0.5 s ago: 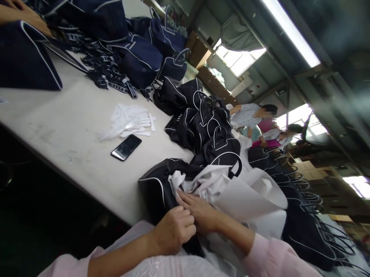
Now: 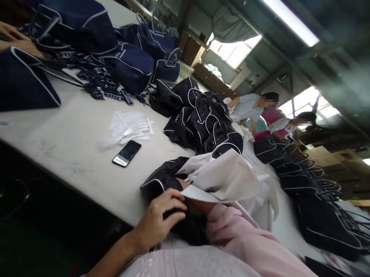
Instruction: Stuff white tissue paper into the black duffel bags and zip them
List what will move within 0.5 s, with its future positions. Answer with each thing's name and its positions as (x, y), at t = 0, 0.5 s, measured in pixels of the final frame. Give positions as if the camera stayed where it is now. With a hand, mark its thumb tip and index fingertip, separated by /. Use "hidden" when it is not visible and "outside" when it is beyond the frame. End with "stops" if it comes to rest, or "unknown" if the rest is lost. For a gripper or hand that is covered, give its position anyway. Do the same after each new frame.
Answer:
black duffel bag with white piping: (173, 200) (180, 212)
large crumpled white tissue paper: (227, 195) (217, 196)
left hand: (183, 210)/(186, 209) (178, 166)/(179, 162)

